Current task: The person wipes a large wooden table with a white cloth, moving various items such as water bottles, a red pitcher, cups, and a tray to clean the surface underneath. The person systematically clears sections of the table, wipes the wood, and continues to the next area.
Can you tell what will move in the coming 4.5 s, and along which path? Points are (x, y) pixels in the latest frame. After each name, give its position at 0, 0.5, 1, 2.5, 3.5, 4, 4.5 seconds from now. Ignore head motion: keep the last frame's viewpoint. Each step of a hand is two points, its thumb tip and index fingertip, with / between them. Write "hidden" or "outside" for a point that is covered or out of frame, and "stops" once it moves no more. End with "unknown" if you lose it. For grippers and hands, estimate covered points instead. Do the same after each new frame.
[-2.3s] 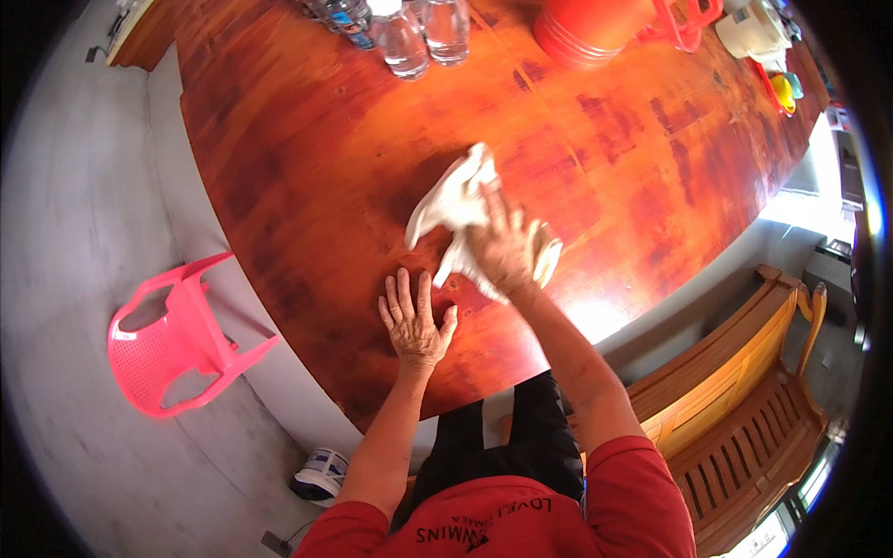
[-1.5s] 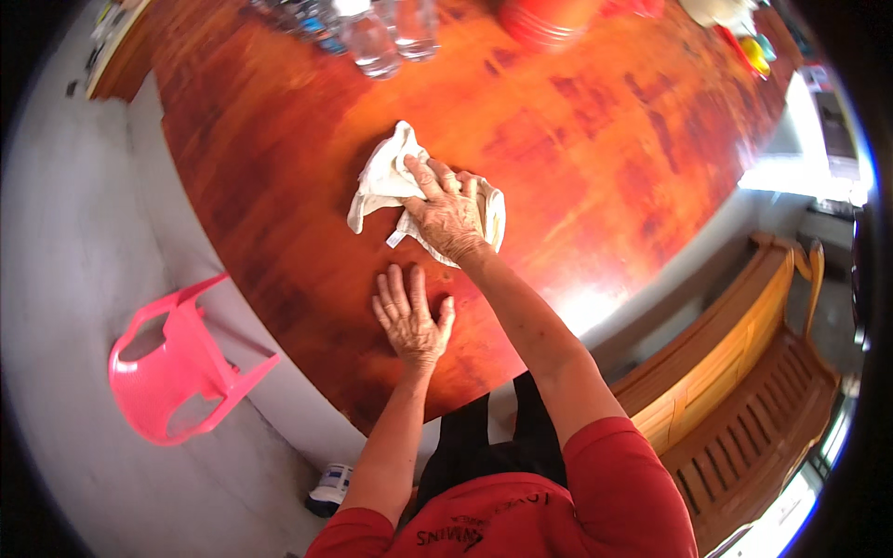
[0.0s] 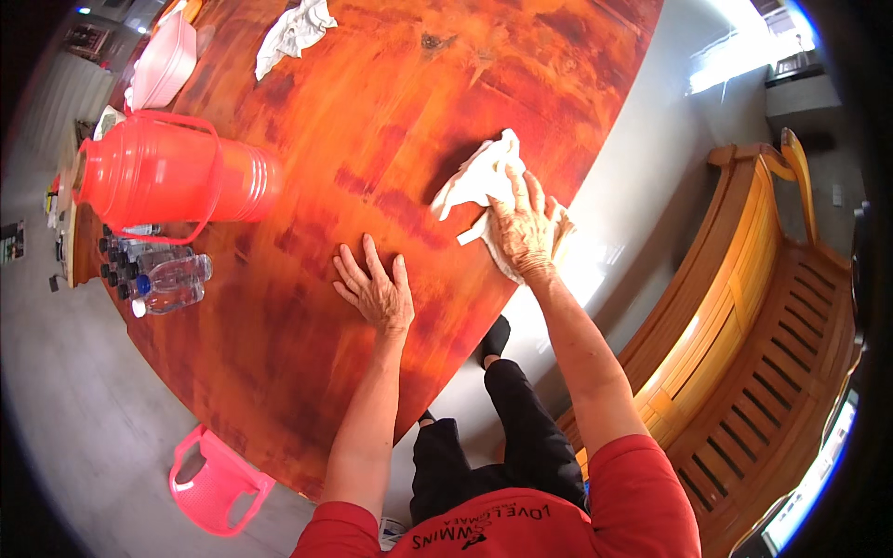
white wiping cloth: (500, 204) (488, 147) (486, 114) (483, 86) (572, 129) (544, 56) (407, 188)
right hand: (494, 215)/(490, 191) (474, 158)/(474, 147) (474, 112)/(465, 86) (470, 90)/(459, 74) (565, 134)/(557, 107) (533, 60)/(519, 35) (406, 213)/(379, 200)

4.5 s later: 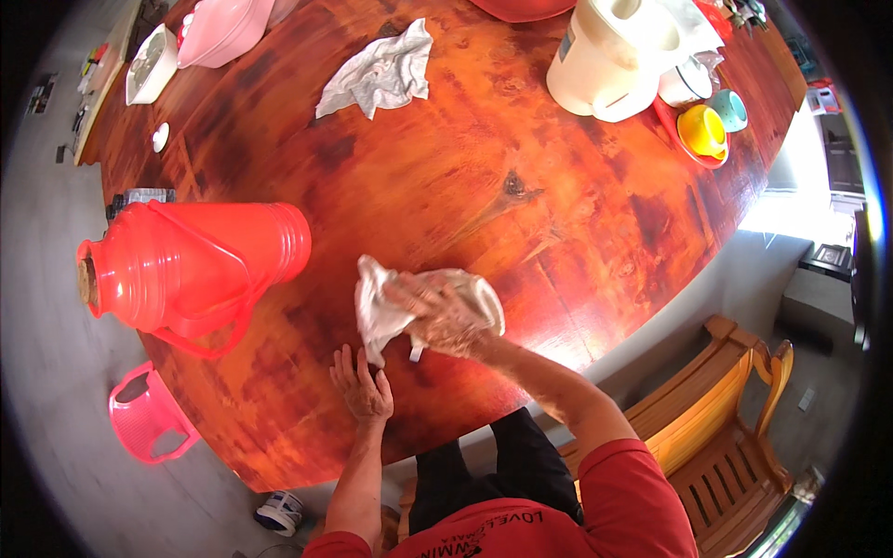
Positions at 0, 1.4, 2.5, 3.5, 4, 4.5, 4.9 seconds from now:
white wiping cloth: (421, 307) (579, 223) (550, 189) (575, 294) (694, 238) (619, 173) (547, 257)
crumpled paper tissue: (378, 74) (426, 157) (386, 280) (359, 287) (357, 297) stops
left hand: (380, 371)/(361, 350) (422, 200)/(417, 202) (383, 296)/(364, 272) (354, 295)/(349, 262) (433, 259)/(417, 238) (457, 259)/(423, 238) (472, 257)/(426, 235)
right hand: (411, 330)/(392, 308) (566, 236)/(564, 226) (536, 209)/(530, 193) (563, 315)/(563, 300) (682, 230)/(696, 210) (600, 174)/(598, 154) (540, 276)/(539, 255)

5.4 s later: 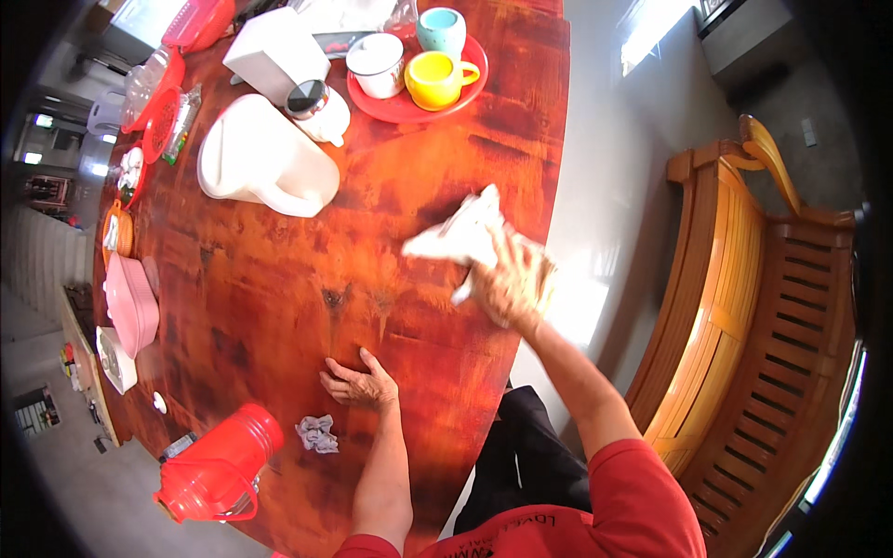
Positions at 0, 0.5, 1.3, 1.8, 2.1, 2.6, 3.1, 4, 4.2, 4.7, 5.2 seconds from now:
white wiping cloth: (484, 254) (433, 202) (529, 146) (453, 288) (460, 256) (517, 135) (539, 114) (460, 376) (473, 328) (507, 182) (529, 84)
left hand: (364, 349)/(327, 359) (369, 355)/(332, 363) (363, 365)/(328, 369) (358, 353)/(324, 361) (371, 341)/(337, 342) (442, 281)/(406, 263) (448, 281)/(410, 262) (407, 352)/(374, 348) (412, 351)/(373, 347) (459, 291)/(404, 264) (511, 236)/(427, 203)
right hand: (476, 273)/(472, 254) (425, 221)/(411, 202) (515, 163)/(507, 145) (446, 316)/(443, 309) (455, 281)/(451, 275) (507, 146)/(501, 139) (518, 116)/(515, 92) (453, 408)/(435, 390) (463, 361)/(458, 349) (493, 203)/(487, 188) (509, 88)/(506, 77)

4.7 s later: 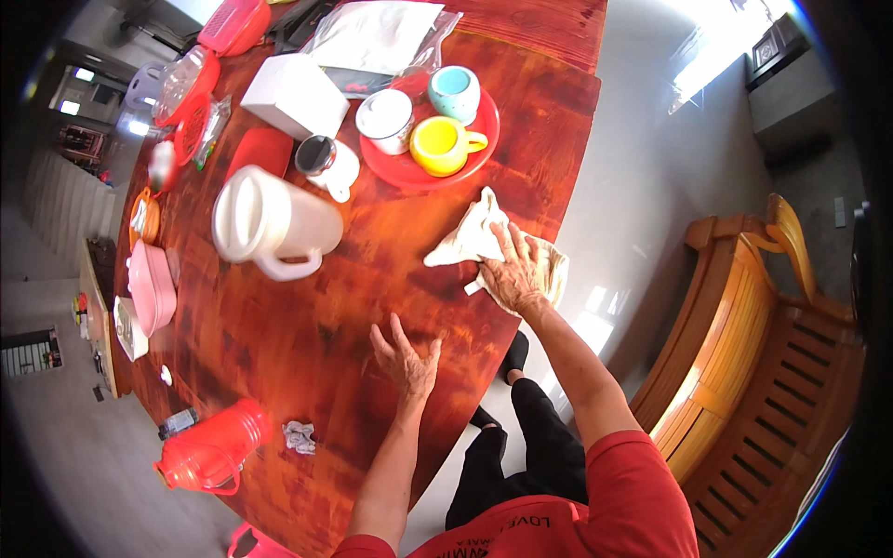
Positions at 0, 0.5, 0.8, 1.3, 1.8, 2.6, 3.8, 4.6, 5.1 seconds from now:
white wiping cloth: (500, 251) (543, 148) (543, 150) (523, 222) (504, 244) (510, 223) (506, 224) (502, 227) (511, 222)
white plastic pitcher: (275, 222) (275, 222) (275, 222) (275, 222) (261, 245) (241, 286) stops
white mug with dark lid: (328, 163) (328, 163) (328, 163) (328, 163) (328, 163) (328, 163) (320, 183) (283, 213) (283, 213)
left hand: (438, 344)/(391, 315) (494, 303)/(421, 260) (495, 306)/(423, 261) (343, 282)/(306, 295) (277, 290)/(280, 288) (279, 331)/(268, 341) (325, 217)/(342, 220) (350, 234)/(344, 243) (399, 204)/(391, 211)
right hand: (482, 270)/(480, 253) (521, 151)/(520, 138) (523, 152)/(525, 133) (504, 229)/(505, 205) (482, 254)/(485, 229) (491, 234)/(490, 210) (484, 236)/(488, 226) (483, 239)/(484, 226) (501, 236)/(498, 220)

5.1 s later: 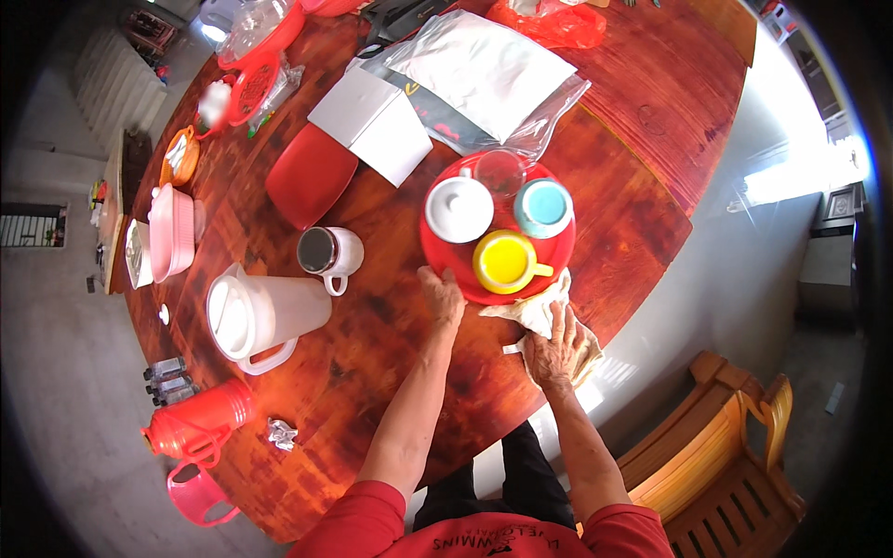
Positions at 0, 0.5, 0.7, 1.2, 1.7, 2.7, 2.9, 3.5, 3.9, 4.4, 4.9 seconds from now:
white wiping cloth: (547, 328) (560, 326) (562, 326) (565, 327) (568, 309) (593, 233) (627, 253) (589, 281) (630, 208) (559, 167) (569, 176)
round red tray with cups: (497, 227) (436, 251) (432, 251) (432, 269) (426, 293) (422, 272) stops
left hand: (448, 266)/(438, 268) (391, 294)/(387, 297) (394, 294)/(389, 298) (421, 317)/(412, 313) (401, 336)/(396, 337) (406, 331)/(414, 329) (432, 343)/(441, 346) (548, 350)/(529, 281) (576, 308)/(524, 239) (575, 297)/(525, 246) (578, 298)/(526, 241)
right hand: (532, 337)/(536, 321) (543, 336)/(548, 318) (546, 334)/(550, 313) (546, 331)/(554, 308) (551, 316)/(557, 292) (575, 242)/(578, 239) (607, 256)/(611, 240) (572, 293)/(575, 283) (614, 214)/(614, 207) (547, 182)/(547, 182) (546, 185)/(544, 184)

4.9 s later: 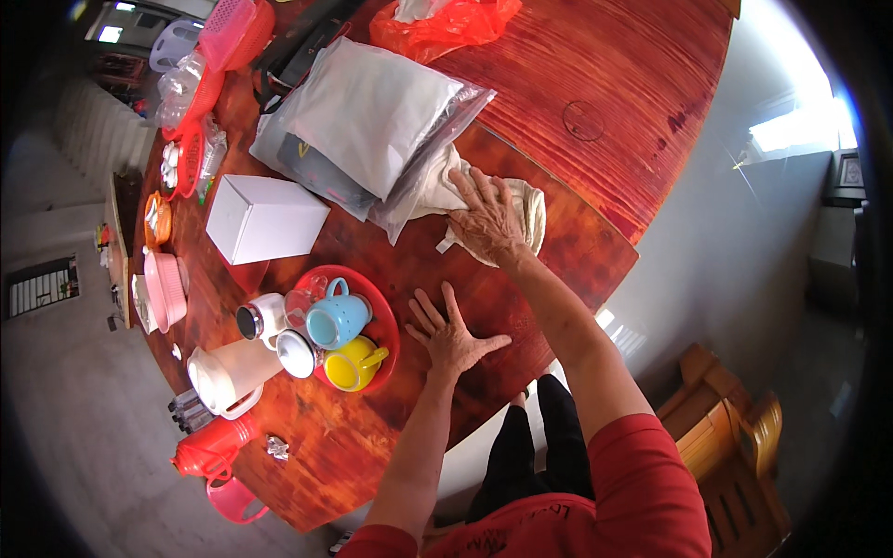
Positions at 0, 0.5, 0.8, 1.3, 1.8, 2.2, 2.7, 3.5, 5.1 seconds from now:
white wiping cloth: (477, 206) (501, 316) (548, 280) (516, 283) (500, 248) (524, 159) (622, 181) (494, 185) (610, 101)
left hand: (498, 335)/(436, 284) (472, 303)/(417, 280) (484, 315)/(420, 278) (494, 338)/(425, 280) (500, 343)/(431, 282) (496, 350)/(428, 290) (499, 346)/(427, 285) (500, 347)/(430, 288) (524, 195)/(504, 160)
right hand: (447, 225)/(450, 220) (480, 339)/(477, 320) (523, 298)/(529, 290) (499, 302)/(504, 300) (479, 272)/(486, 267) (511, 170)/(503, 161) (607, 184)/(607, 167) (477, 199)/(478, 193) (598, 101)/(592, 78)

